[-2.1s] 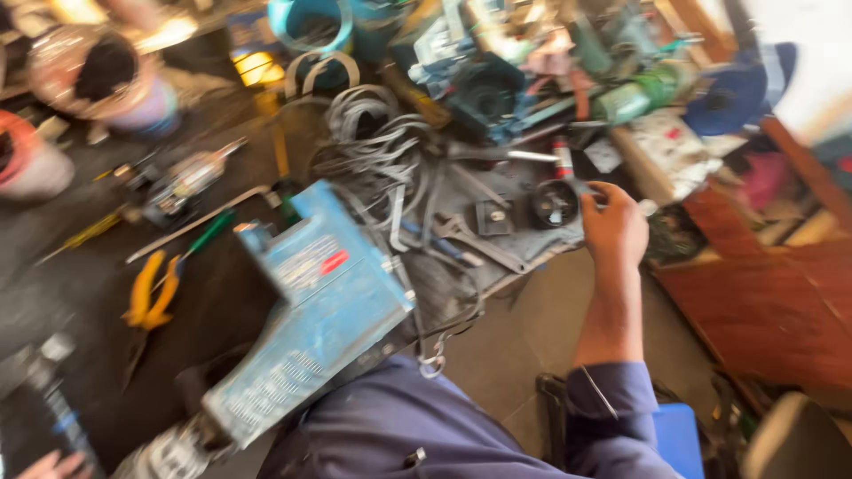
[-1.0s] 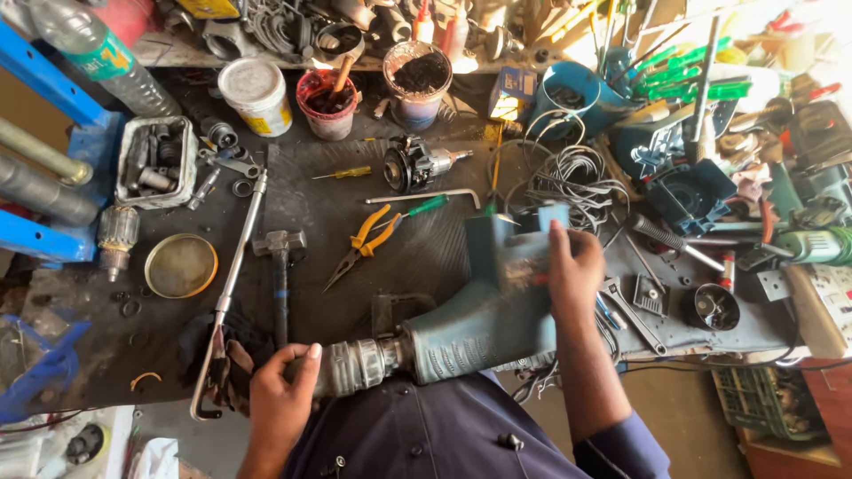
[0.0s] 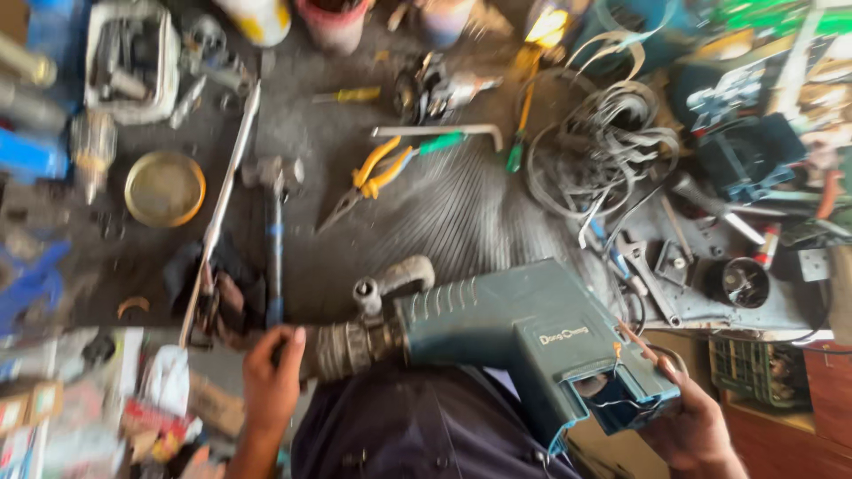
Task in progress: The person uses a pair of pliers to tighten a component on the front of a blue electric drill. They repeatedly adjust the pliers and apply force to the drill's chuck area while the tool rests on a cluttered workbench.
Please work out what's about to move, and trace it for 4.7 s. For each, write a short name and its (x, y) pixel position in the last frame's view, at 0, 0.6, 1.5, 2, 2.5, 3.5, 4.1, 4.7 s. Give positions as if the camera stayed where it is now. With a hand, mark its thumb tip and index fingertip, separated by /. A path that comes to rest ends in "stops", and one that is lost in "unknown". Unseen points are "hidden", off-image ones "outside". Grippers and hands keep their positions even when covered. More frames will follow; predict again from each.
blue electric hammer drill: (490, 326) (500, 281) (477, 254) (464, 256) stops
left hand: (299, 333)/(300, 346) (292, 296)/(292, 290) (324, 338)/(303, 305) (340, 352)/(321, 283) (333, 351)/(320, 279) (333, 346)/(325, 281) stops
right hand: (672, 360)/(616, 329) (686, 340)/(627, 281) (632, 316)/(629, 319) (531, 263)/(569, 239) (518, 254)/(582, 230) stops

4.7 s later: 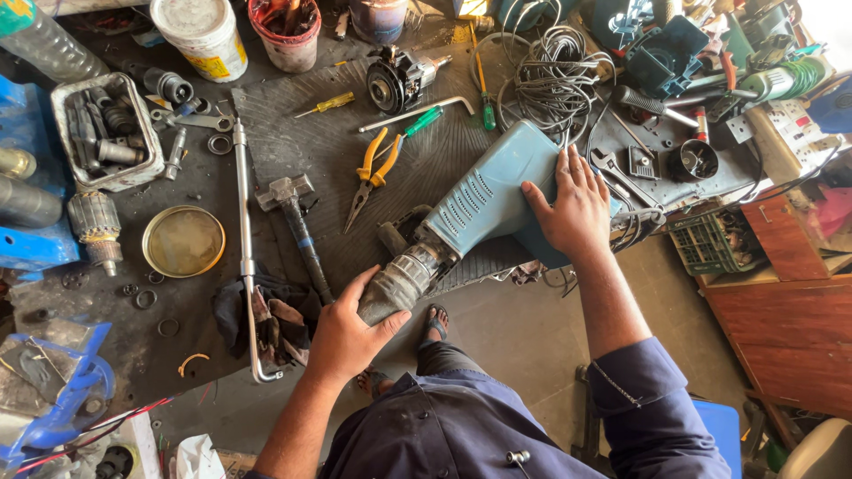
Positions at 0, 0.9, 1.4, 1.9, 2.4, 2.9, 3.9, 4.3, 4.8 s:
left hand: (408, 313)/(377, 266) (408, 313)/(377, 266) (408, 314)/(378, 265) (429, 302)/(396, 243) (460, 263)/(421, 205) (458, 264)/(423, 204) (447, 267)/(430, 245) (423, 280)/(412, 267) (432, 269)/(418, 253)
right hand: (525, 184)/(569, 147) (523, 184)/(568, 148) (524, 184)/(568, 148) (523, 186)/(566, 149) (511, 222)/(532, 168) (507, 229)/(516, 165) (510, 237)/(516, 165) (512, 232)/(514, 167) (582, 205)/(581, 171)

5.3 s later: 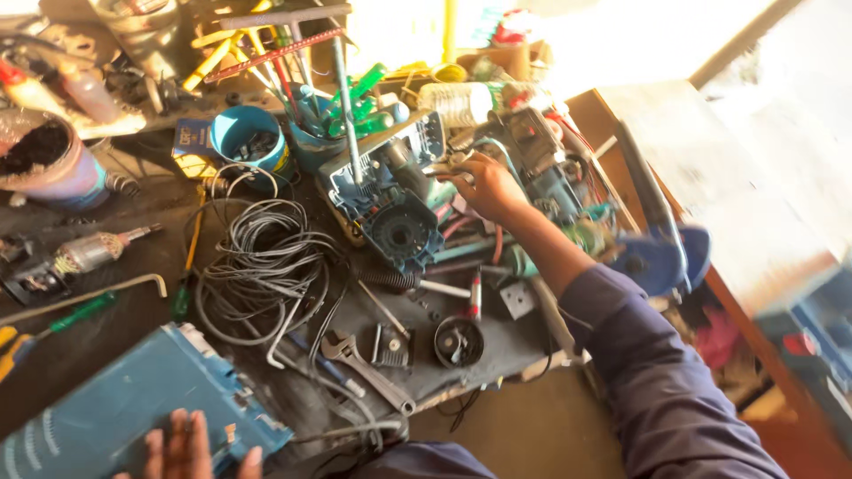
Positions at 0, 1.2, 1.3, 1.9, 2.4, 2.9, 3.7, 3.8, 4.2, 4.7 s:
silver locking pliers: hidden hidden (506, 126) (523, 129) outside outside outside outside outside outside
left hand: (253, 441)/(198, 412) (246, 453)/(197, 420) (247, 451)/(197, 418) (258, 447)/(203, 412) outside outside outside outside outside outside
right hand: (452, 181)/(454, 167) (448, 175)/(436, 152) (462, 156)/(450, 145) (539, 111)/(538, 101) outside outside outside outside outside outside

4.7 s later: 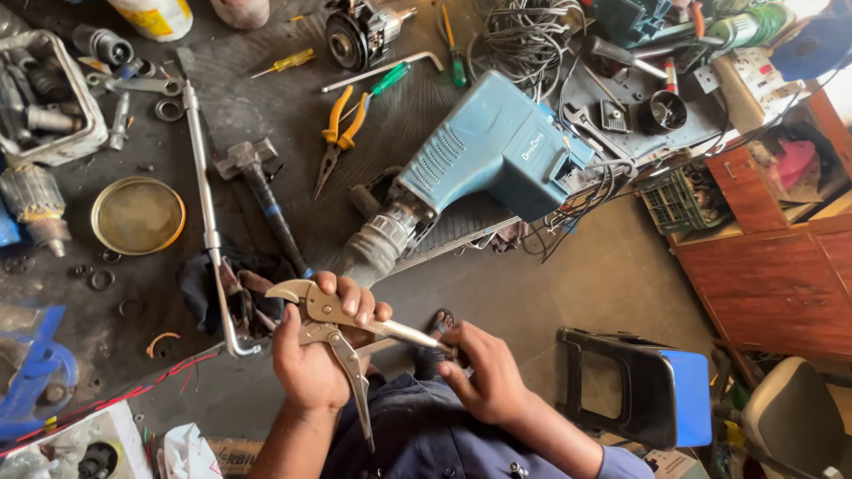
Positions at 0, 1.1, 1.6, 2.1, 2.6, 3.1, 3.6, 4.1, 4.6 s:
silver locking pliers: (346, 323) (318, 368) (333, 350) (341, 340) (352, 329) (363, 321) (373, 324) (385, 323) (419, 328)
left hand: (290, 307)/(330, 292) (256, 318)/(268, 330) (260, 304)/(272, 336) (265, 288)/(279, 315) (293, 281)/(305, 304) (300, 269)/(314, 295) (310, 269)/(323, 293) (334, 269)/(346, 289) (375, 268)/(395, 283)
right hand: (448, 356)/(448, 359) (419, 380)/(428, 388) (423, 391)/(431, 385) (422, 373)/(434, 407) (447, 387)/(451, 384) (461, 363)/(461, 370) (464, 357)/(478, 388) (465, 387)/(473, 382) (476, 376)/(479, 389)

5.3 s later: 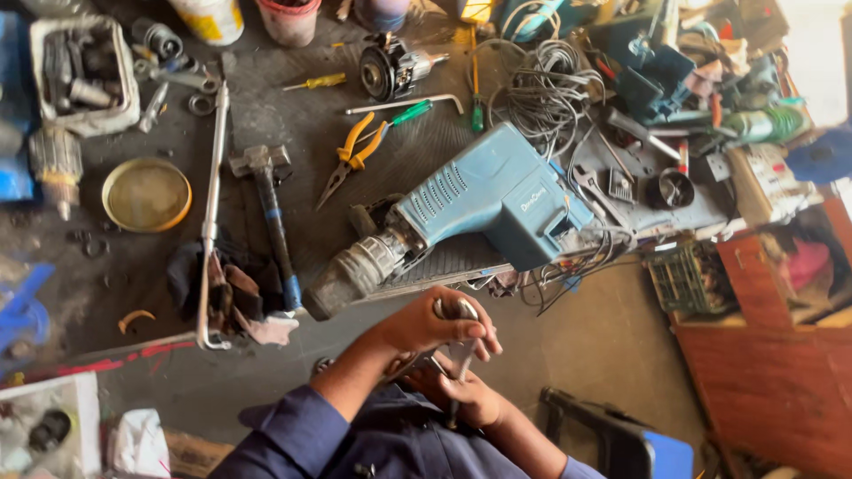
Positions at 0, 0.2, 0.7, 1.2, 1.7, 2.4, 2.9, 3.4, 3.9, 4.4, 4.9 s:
silver locking pliers: (457, 343) (459, 318) (433, 267) (440, 268) (440, 267) (434, 267) (421, 271) (418, 267) (415, 269) (419, 264) (422, 267)
left hand: (477, 331)/(483, 335) (473, 303)/(477, 303) (450, 274)/(436, 272) (448, 267)/(440, 264) (450, 265)/(440, 266) (469, 287)/(459, 288) (457, 284)/(448, 289) (448, 283)/(434, 286) (452, 283)/(439, 287) (467, 281)/(452, 289) (459, 272)/(439, 278)
right hand: (442, 382)/(403, 353) (443, 357)/(423, 345) (436, 315)/(432, 302) (443, 307)/(448, 307) (440, 307)/(444, 307) (441, 315)/(439, 297) (442, 330)/(438, 305) (430, 316)/(435, 309) (426, 310)/(431, 306) (427, 316)/(430, 305) (426, 308)/(433, 294)

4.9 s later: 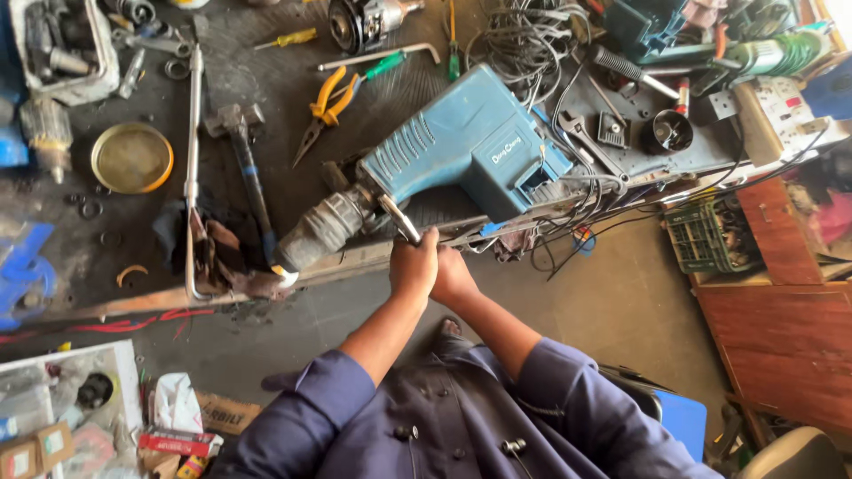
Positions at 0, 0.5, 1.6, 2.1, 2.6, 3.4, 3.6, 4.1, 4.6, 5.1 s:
left hand: (436, 223)/(420, 232) (440, 203)/(430, 226) (402, 210)/(407, 227) (405, 214)/(407, 225) (446, 205)/(428, 224) (411, 210)/(412, 233) (413, 211)/(413, 231) (418, 208)/(417, 225) (424, 209)/(420, 227) (426, 209)/(422, 228)
right hand: (407, 261)/(415, 248) (403, 271)/(407, 252) (397, 282)/(397, 261) (396, 289)/(398, 266) (403, 285)/(401, 258) (401, 298)/(398, 276) (400, 296)/(397, 276) (446, 293)/(417, 308) (447, 275)/(433, 296) (442, 279)/(427, 296)

